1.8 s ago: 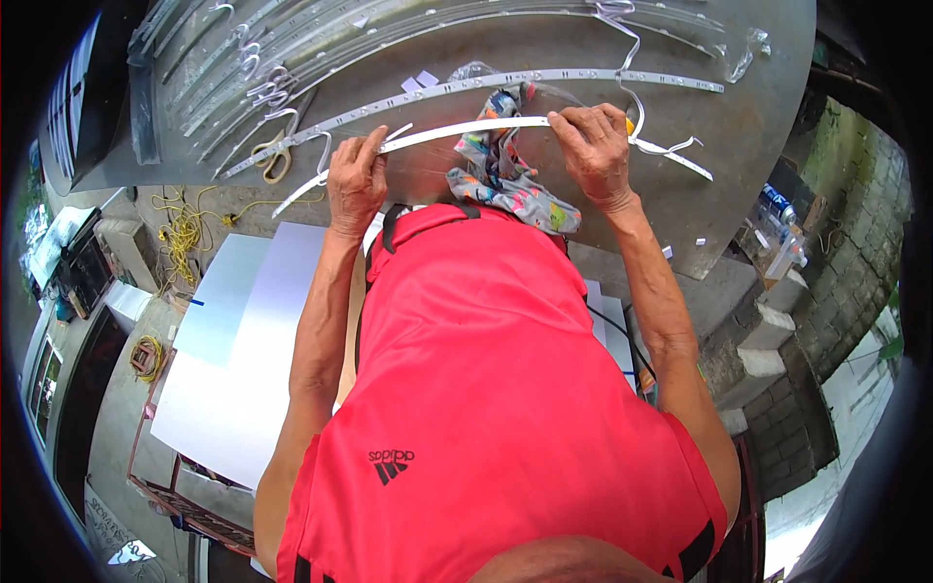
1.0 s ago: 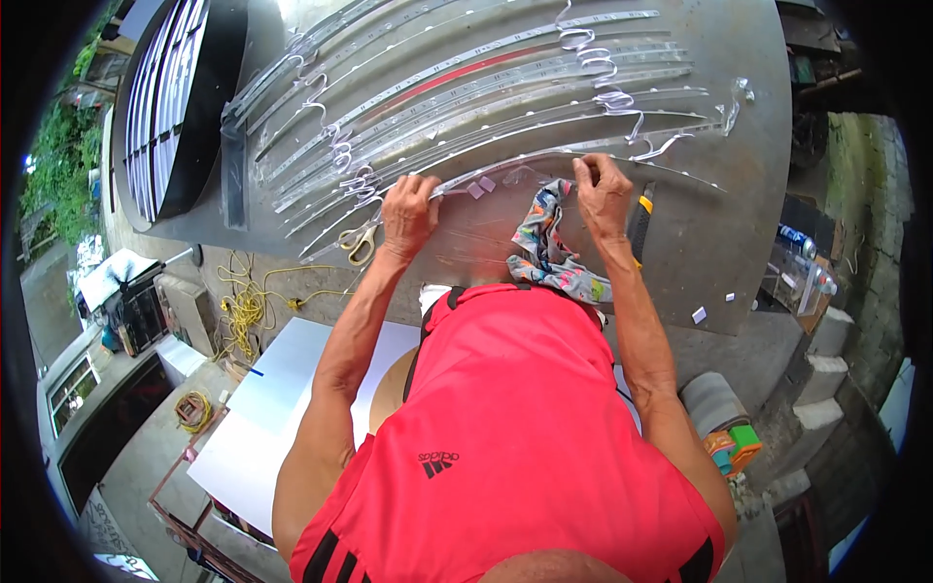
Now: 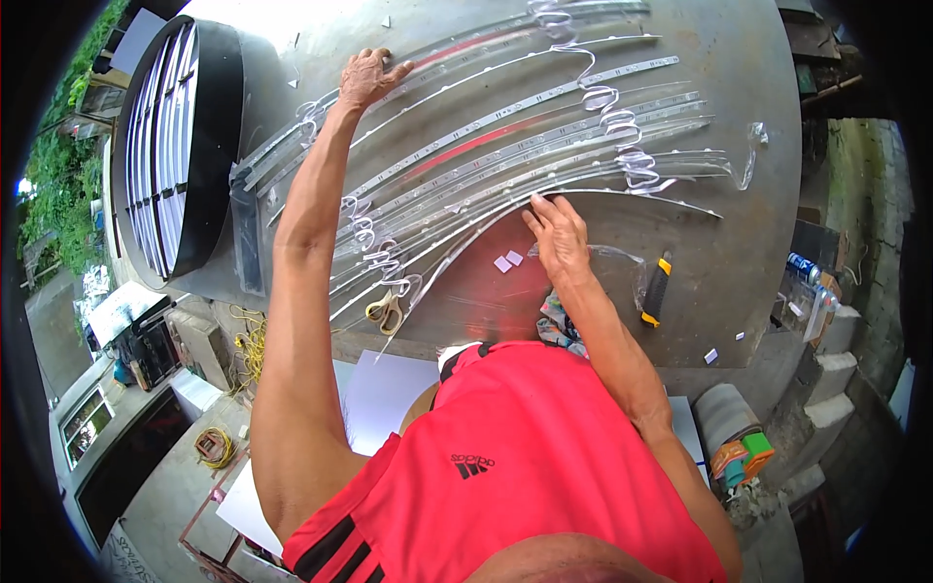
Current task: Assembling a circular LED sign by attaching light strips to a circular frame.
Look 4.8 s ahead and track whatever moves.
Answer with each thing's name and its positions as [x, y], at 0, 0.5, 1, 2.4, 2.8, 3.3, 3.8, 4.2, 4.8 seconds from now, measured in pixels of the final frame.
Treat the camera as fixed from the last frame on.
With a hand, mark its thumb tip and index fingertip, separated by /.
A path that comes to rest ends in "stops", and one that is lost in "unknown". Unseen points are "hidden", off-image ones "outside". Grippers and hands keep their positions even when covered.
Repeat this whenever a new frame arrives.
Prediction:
wired bunch of white LED strips: [488, 143] [482, 152] [488, 174] [778, 102] [497, 108] [499, 119] [525, 133] [520, 148] [512, 153]
left hand: [413, 68]/[384, 54] [473, 159]/[444, 127] [490, 202]/[473, 177] unknown
right hand: [537, 200]/[543, 195] [507, 164]/[520, 162] [500, 142]/[514, 144] outside [479, 126]/[471, 102] [493, 63]/[499, 47] [636, 184]/[629, 180] [648, 201]/[638, 203] [626, 217]/[620, 193]

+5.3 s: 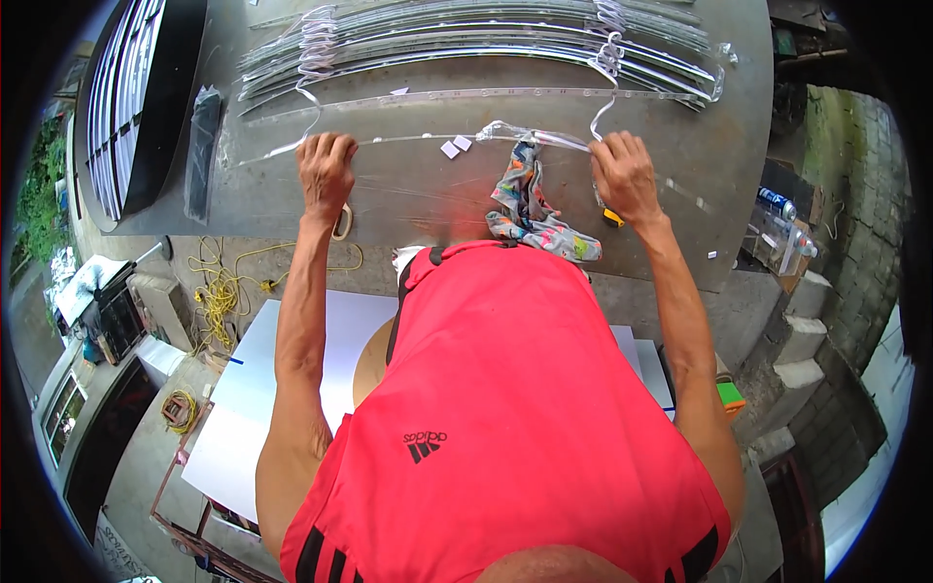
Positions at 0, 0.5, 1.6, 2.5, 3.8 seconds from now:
wired bunch of white LED strips: [474, 61] [473, 99] [452, 102] [446, 82] [479, 98]
left hand: [354, 149]/[352, 146] [368, 215]/[364, 204] [416, 183]/[410, 150] [426, 130]/[409, 96] [519, 138]/[538, 126]
right hand: [596, 158]/[595, 152] [606, 183]/[608, 169] [612, 163]/[613, 157] [607, 130]/[604, 119] [607, 108]/[614, 98]

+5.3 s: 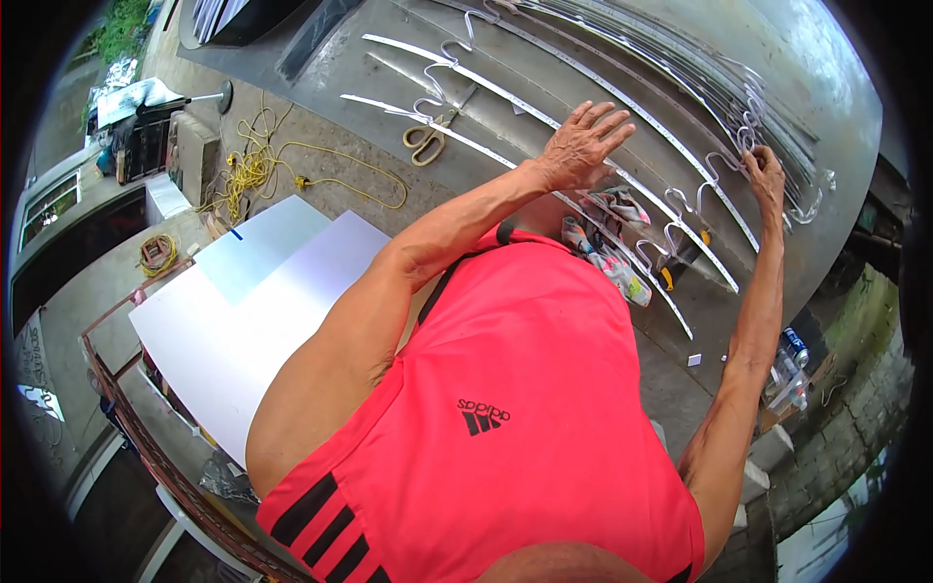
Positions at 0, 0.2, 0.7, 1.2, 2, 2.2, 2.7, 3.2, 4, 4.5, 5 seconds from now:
wired bunch of white LED strips: [605, 95] [606, 87] [592, 88] [605, 104] [609, 106] [613, 108] [613, 111] [622, 115] [605, 103] [600, 96] [596, 84]
left hand: [613, 172]/[634, 130] [585, 174]/[598, 145] [516, 175]/[524, 164] [533, 176]/[537, 161] [620, 116]/[629, 73] [614, 115]/[624, 74] [618, 92]/[617, 72] [612, 104]/[602, 92] [603, 104]/[596, 98] [556, 89]/[552, 71] [550, 89]/[540, 57]
right hand: [746, 148]/[749, 150] [747, 149]/[748, 152] [746, 149]/[749, 152] [744, 148]/[748, 149] [737, 149]/[742, 151] [737, 149]/[741, 152] [737, 154]/[736, 156] [736, 130]/[741, 135] [772, 130]/[777, 135] [602, 55]/[602, 47] [611, 33]/[614, 23]

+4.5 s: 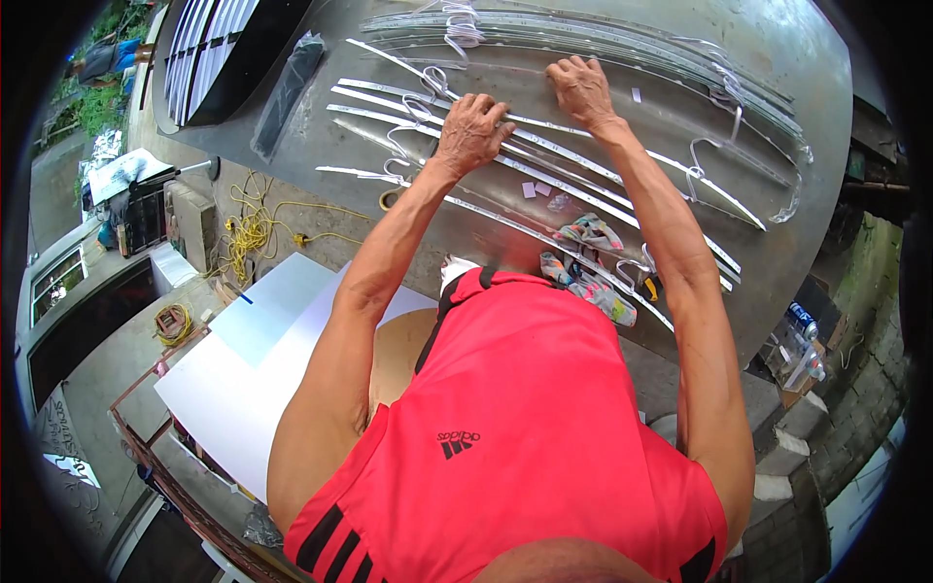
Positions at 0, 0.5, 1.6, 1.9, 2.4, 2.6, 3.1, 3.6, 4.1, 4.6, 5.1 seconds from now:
wired bunch of white LED strips: [554, 128] [549, 119] [537, 112] [555, 114] [586, 133] [581, 133] [579, 134] [579, 144] stops
cream-handled scissors: [395, 195] [395, 195] [395, 195] [395, 195] [395, 195] [395, 195] [395, 195] [395, 195] [395, 195] [411, 202] [369, 277]
left hand: [513, 128]/[506, 110] [507, 129]/[492, 99] [447, 94]/[429, 66] [457, 101]/[447, 96] [462, 89]/[451, 73] [460, 85]/[453, 59] [450, 89]/[456, 47] [448, 79]/[447, 54] [339, 160]/[331, 161] [430, 228]/[404, 202] [378, 292]/[401, 274]
right hand: [553, 81]/[551, 73] [557, 55]/[559, 44] [474, 39]/[482, 33] [482, 33]/[486, 27] [683, 108]/[687, 110] [726, 164]/[731, 153] [700, 170]/[709, 148] [716, 247]/[716, 245] [582, 287]/[581, 281] [532, 268]/[530, 259] [466, 276]/[470, 247]

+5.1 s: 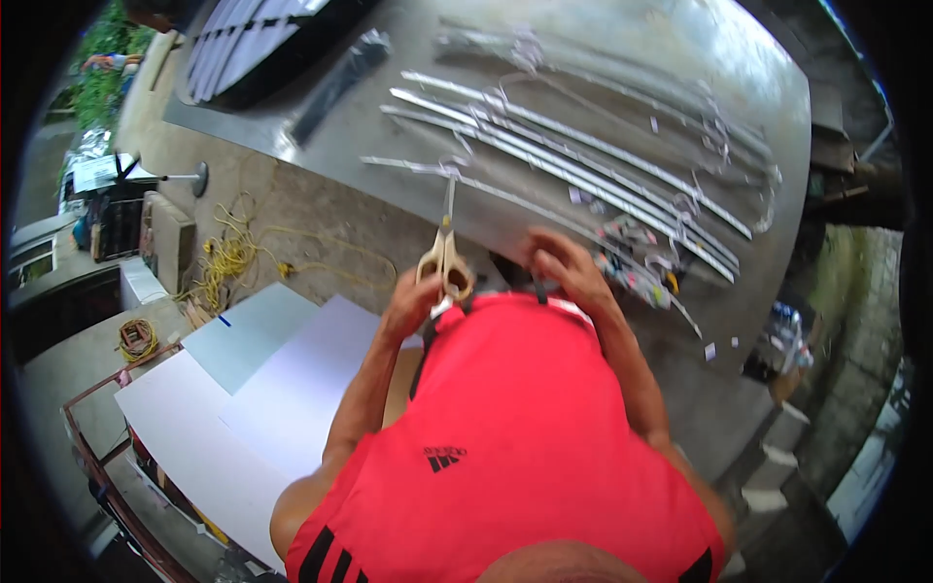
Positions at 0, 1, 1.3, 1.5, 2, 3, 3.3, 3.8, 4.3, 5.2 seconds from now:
cream-handled scissors: [445, 248] [718, 297] [713, 283] [715, 284] [712, 278] [700, 272] [700, 263] [699, 266] [700, 268] [699, 251]
left hand: [439, 274]/[457, 263] [531, 226]/[523, 202] [551, 200]/[522, 191] [548, 197]/[527, 182] [548, 172]/[541, 138] [546, 179]/[548, 142] [552, 208]/[547, 175] [554, 212]/[545, 184] [560, 186]/[547, 148] [631, 187]/[620, 169]
right hand: [536, 257]/[529, 237] [718, 292]/[714, 278] [711, 283]/[707, 270] [712, 285]/[707, 271] [714, 280]/[704, 267] [699, 274]/[694, 258] [701, 265]/[694, 248] [699, 267]/[691, 252] [698, 269]/[691, 255] [699, 254]/[684, 238]

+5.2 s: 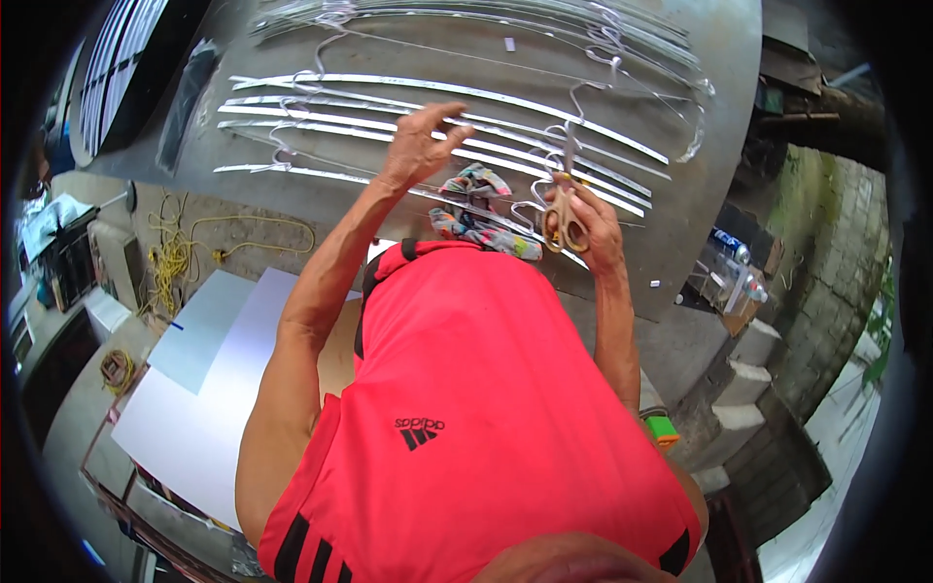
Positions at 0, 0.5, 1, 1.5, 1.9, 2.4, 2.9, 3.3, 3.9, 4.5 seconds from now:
wired bunch of white LED strips: [466, 95] [466, 95] [466, 95] [460, 95] [449, 103] [452, 105] [448, 103] [448, 104] [459, 117] [474, 121]
cream-handled scissors: [564, 200] [542, 166] [527, 168] [460, 92] [392, 69] [369, 66] [360, 65] [368, 68] [640, 130] [634, 134]
left hand: [471, 130]/[464, 108] [526, 123]/[529, 134] [522, 123]/[527, 122] [335, 59]/[314, 55] [331, 62]/[324, 61] [335, 67]/[333, 66] [333, 66]/[334, 62] [330, 67]/[330, 64] [559, 128]/[543, 114] [572, 122]/[565, 116]
right hand: [574, 197]/[555, 178] [578, 169]/[557, 161] [534, 201]/[513, 186] [457, 117]/[467, 117] [390, 77]/[416, 91] [371, 76]/[393, 84] [359, 73]/[386, 84] [371, 85]/[397, 83] [646, 153]/[649, 147] [644, 147]/[647, 154]

